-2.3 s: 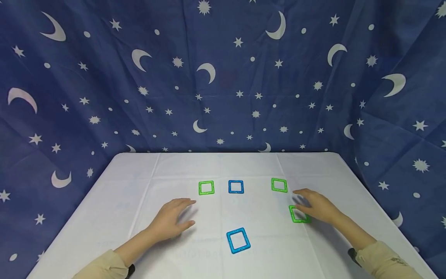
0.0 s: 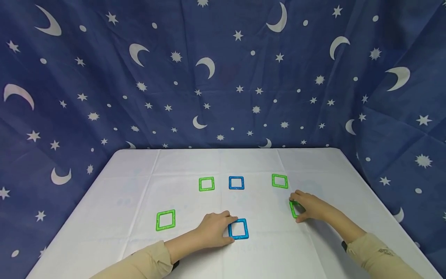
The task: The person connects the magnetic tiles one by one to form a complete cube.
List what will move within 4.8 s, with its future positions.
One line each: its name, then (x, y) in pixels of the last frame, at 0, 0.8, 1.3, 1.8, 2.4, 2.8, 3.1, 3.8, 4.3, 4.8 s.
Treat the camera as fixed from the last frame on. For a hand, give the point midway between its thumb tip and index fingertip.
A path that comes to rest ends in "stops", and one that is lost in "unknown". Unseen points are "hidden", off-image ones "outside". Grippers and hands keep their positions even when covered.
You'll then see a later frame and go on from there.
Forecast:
green square magnetic tile: (298, 209) (295, 209) (283, 211) (261, 217) (252, 222) (247, 227) stops
right hand: (291, 213) (290, 213) (278, 211) (258, 215) (249, 225) (245, 227) (245, 230) (246, 228) stops

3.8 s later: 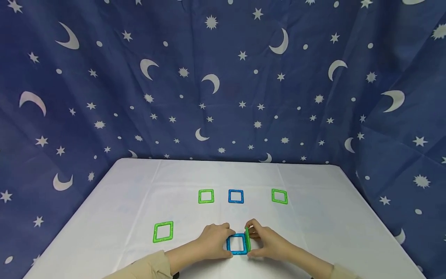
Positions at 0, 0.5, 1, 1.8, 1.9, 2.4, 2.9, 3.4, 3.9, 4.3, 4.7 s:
green square magnetic tile: (163, 232) (163, 232) (163, 232) (163, 232) (163, 232) (166, 230) (167, 220) (166, 217) (167, 217) (172, 222) (195, 221)

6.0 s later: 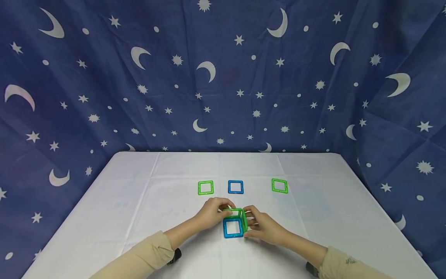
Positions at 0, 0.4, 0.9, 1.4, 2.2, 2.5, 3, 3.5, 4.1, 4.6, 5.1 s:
blue square magnetic tile: (233, 228) (233, 227) (234, 228) (234, 231) (231, 236) stops
green square magnetic tile: (244, 222) (243, 220) (242, 217) (239, 216) (232, 220) (227, 221) stops
green square magnetic tile: (233, 214) (231, 213) (230, 213) (226, 219) (221, 227) (215, 230) stops
left hand: (234, 211) (234, 211) (230, 214) (225, 219) (222, 228) (217, 231) (220, 230) (220, 230) (219, 232) (217, 231) (216, 227)
right hand: (241, 222) (240, 220) (240, 218) (237, 217) (227, 219) (223, 221) (230, 222) (246, 211) (257, 191) (271, 188) (274, 190)

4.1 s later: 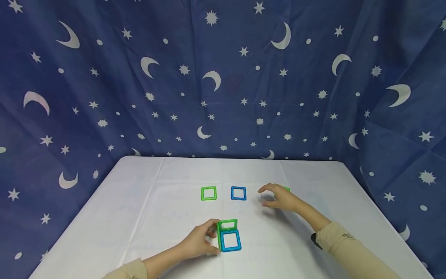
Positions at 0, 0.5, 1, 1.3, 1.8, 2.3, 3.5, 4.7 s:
green square magnetic tile: (284, 191) (281, 193) (281, 194) (280, 196) (277, 205) (268, 213) (245, 232) (242, 234)
right hand: (260, 197) (274, 194) (277, 196) (275, 198) (271, 204) (262, 209) (242, 229) (239, 234)

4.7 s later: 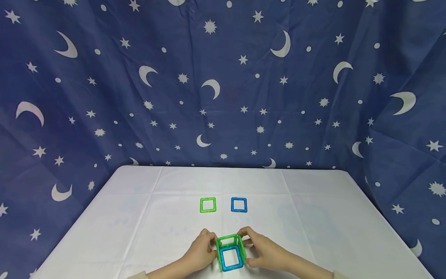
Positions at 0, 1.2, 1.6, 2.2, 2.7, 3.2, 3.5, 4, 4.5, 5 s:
blue square magnetic tile: (231, 258) (234, 252) (232, 247) (231, 249) (229, 250) (224, 255) (219, 256) stops
green square magnetic tile: (227, 241) (223, 243) (222, 241) (221, 243) (219, 245) (212, 250) (208, 253) stops
green square magnetic tile: (219, 254) (228, 258) (230, 255) (230, 255) (229, 257) (223, 262) (218, 265) stops
green square magnetic tile: (242, 250) (237, 236) (233, 233) (232, 234) (230, 235) (223, 240) (218, 241) stops
left hand: (217, 250) (220, 243) (223, 234) (224, 236) (222, 240) (217, 244) (212, 247) stops
right hand: (239, 248) (242, 238) (239, 234) (236, 238) (234, 240) (228, 245) (229, 241) (220, 216) (205, 205) (204, 207)

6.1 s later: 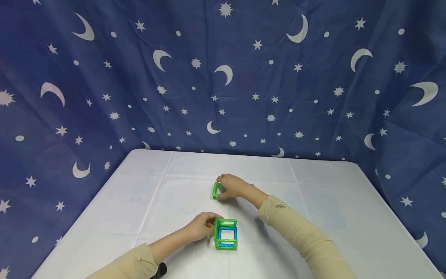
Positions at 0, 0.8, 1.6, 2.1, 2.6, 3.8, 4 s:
blue square magnetic tile: (227, 237) (228, 236) (227, 227) (227, 224) stops
green square magnetic tile: (217, 233) (217, 232) (217, 223) (217, 220) stops
green square magnetic tile: (226, 244) (226, 244) (226, 233) (226, 229) (227, 229) stops
green square magnetic tile: (226, 223) (227, 223) (227, 214) (227, 211) stops
green square magnetic tile: (219, 191) (228, 193) (239, 196) (243, 201) (245, 212) (241, 218) (240, 218)
left hand: (219, 227) (223, 232) (223, 224) (223, 218) (222, 220) (223, 219) (224, 217)
right hand: (217, 190) (224, 194) (234, 195) (239, 200) (242, 209) (239, 217) (239, 217)

